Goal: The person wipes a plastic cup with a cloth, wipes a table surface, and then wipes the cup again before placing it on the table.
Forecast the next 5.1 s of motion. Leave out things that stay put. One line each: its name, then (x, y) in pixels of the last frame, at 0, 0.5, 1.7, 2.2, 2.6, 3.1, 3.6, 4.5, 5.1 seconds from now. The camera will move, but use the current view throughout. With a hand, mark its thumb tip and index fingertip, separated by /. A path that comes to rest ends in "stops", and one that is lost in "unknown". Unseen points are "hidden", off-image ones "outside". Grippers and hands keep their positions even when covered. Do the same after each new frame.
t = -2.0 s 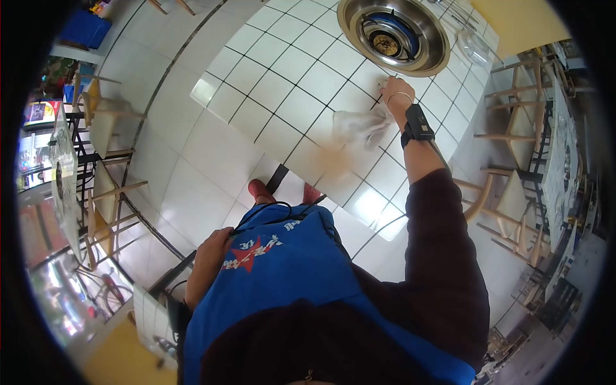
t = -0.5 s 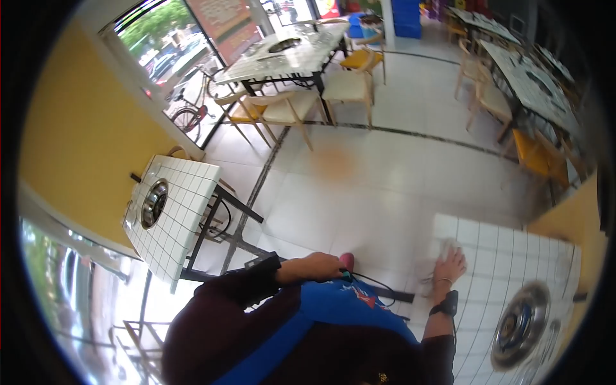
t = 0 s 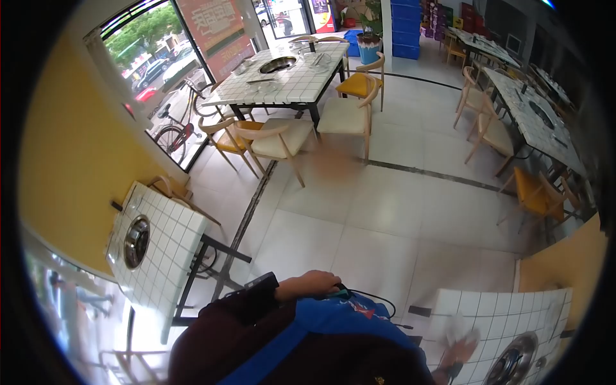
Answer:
white cleaning cloth: (458, 332) hidden (330, 141) (314, 133) (304, 128) (292, 122) (327, 131) (384, 143) (384, 143)
left hand: (337, 290)/(337, 285) (377, 212)/(374, 212) (326, 86)/(329, 88) unknown
right hand: (463, 341)/(473, 342) (466, 318)/(475, 315) (385, 25)/(384, 26) unknown

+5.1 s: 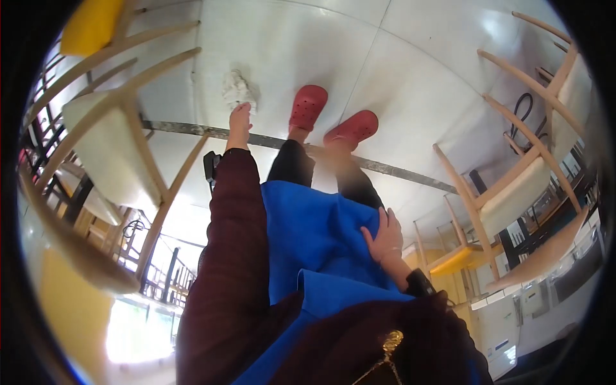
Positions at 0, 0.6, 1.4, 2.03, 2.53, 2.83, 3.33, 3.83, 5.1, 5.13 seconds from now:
white cleaning cloth: (238, 91) (281, 75) hidden hidden hidden hidden hidden hidden hidden hidden
left hand: (249, 104)/(248, 102) (296, 79)/(295, 73) unknown
right hand: (366, 229)/(384, 209) (379, 222)/(392, 207) unknown

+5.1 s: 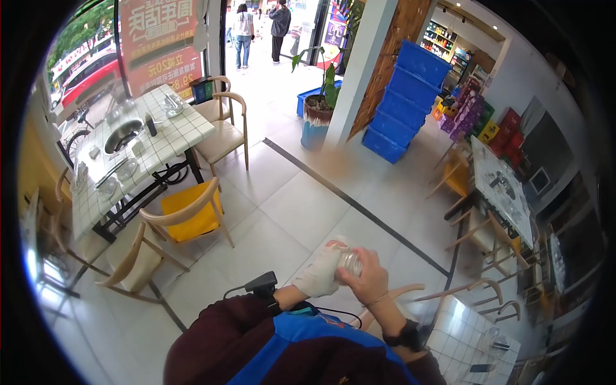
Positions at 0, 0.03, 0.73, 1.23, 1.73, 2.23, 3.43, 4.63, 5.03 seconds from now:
white cleaning cloth: (321, 269) (322, 270) (316, 278) (311, 284) (315, 259) (310, 264) (326, 262) (354, 301) (354, 305)
small clear plastic cup: (350, 264) (350, 265) (354, 263) (343, 273) (347, 283) (353, 270) (355, 278) (359, 318) (377, 328)
left hand: (344, 275)/(349, 252) (344, 274)/(351, 252) (355, 276)/(354, 246) (333, 294)/(348, 264) (348, 272)/(359, 256) (322, 271)/(333, 262) (341, 277)/(370, 246) (373, 298)/(376, 294) (375, 302)/(374, 304)
right hand: (338, 272)/(355, 249) (338, 272)/(354, 249) (345, 279)/(371, 248) (332, 288)/(349, 250) (341, 296)/(356, 257) (355, 284)/(374, 253) (368, 264)/(346, 271) (376, 306)/(355, 302) (381, 330)/(382, 324)

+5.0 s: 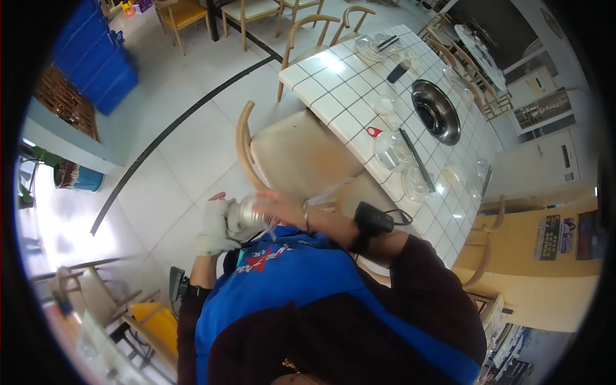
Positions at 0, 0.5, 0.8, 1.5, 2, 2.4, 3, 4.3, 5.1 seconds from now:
white cleaning cloth: (221, 226) (243, 218) (260, 198) (261, 189) (258, 191) (223, 209) (221, 227) (195, 219) (188, 212)
small clear plastic cup: (253, 211) (354, 109) (354, 114) stops
clear plastic cup with white contents: (385, 106) (385, 106) (387, 104) (393, 100) (287, 149) (250, 202) (285, 156) (267, 186) (246, 195)
left hand: (223, 199)/(228, 196) (239, 195)/(248, 193) (255, 173)/(263, 173) (266, 171)/(277, 173) (273, 159)/(261, 128) (234, 164)/(255, 146) (222, 194)/(223, 176) (233, 189)/(215, 146) (233, 185)/(222, 176)
right hand: (254, 212)/(254, 197) (346, 107)/(358, 118) (360, 101)/(374, 107) (383, 103)/(403, 104) (282, 170)/(304, 122) (257, 233)/(260, 165) (269, 184)/(300, 120) unknown

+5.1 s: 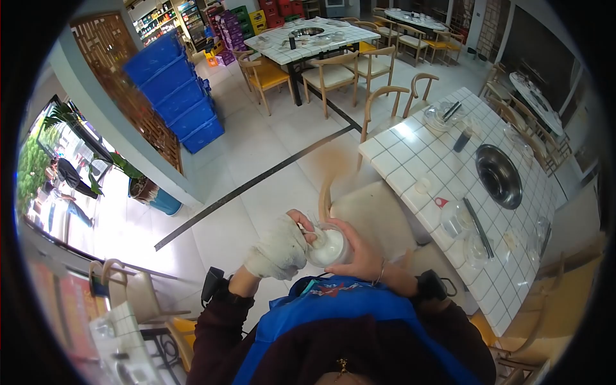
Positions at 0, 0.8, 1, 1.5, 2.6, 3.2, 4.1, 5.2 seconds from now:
white cleaning cloth: (278, 250) (291, 251) (289, 247) (288, 252) (285, 242) (277, 252) (288, 247) (288, 241)
clear plastic cup with white contents: (327, 245) (336, 248) (334, 240) (329, 246) (320, 237) (306, 232) (298, 218) (268, 239)
left hand: (318, 237)/(311, 229) (322, 247)/(323, 239) (315, 242)/(311, 230) (306, 269)/(304, 256) (307, 234)/(303, 208) (300, 251)/(295, 219) (299, 222)/(303, 208) (308, 222)/(310, 217)
right hand: (329, 269)/(329, 220) (332, 237)/(315, 242) (333, 238)/(316, 236) (334, 233)/(317, 239) (327, 224)/(311, 239) (319, 224)/(304, 234) (331, 210)/(307, 225) (322, 233)/(307, 241)

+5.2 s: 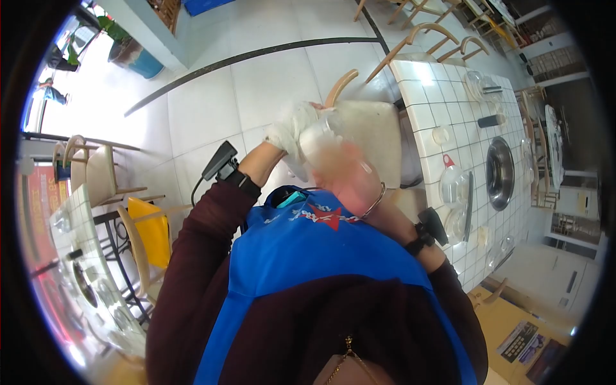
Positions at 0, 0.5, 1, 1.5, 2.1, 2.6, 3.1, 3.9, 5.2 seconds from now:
white cleaning cloth: (292, 133) (303, 143) (298, 164) (295, 166) (298, 164) (240, 174) (158, 204) (96, 209) (78, 196)
clear plastic cup with white contents: (322, 140) (374, 156) (455, 148) (469, 125) (468, 131) hidden hidden hidden hidden
left hand: (328, 118)/(328, 113) (332, 128)/(332, 135) (308, 139)/(322, 148) (317, 163)/(312, 153) (310, 127)/(324, 135) (249, 194)/(245, 179) (190, 262)/(189, 258) (116, 231)/(114, 228) (79, 200)/(74, 202)
right hand: (349, 141)/(320, 143) (357, 158)/(338, 156) (429, 156)/(427, 155) (435, 132)/(448, 138) (305, 147)/(294, 148) (226, 150)/(222, 146) (142, 173)/(146, 176) (75, 182)/(71, 182) (50, 186)/(51, 186)

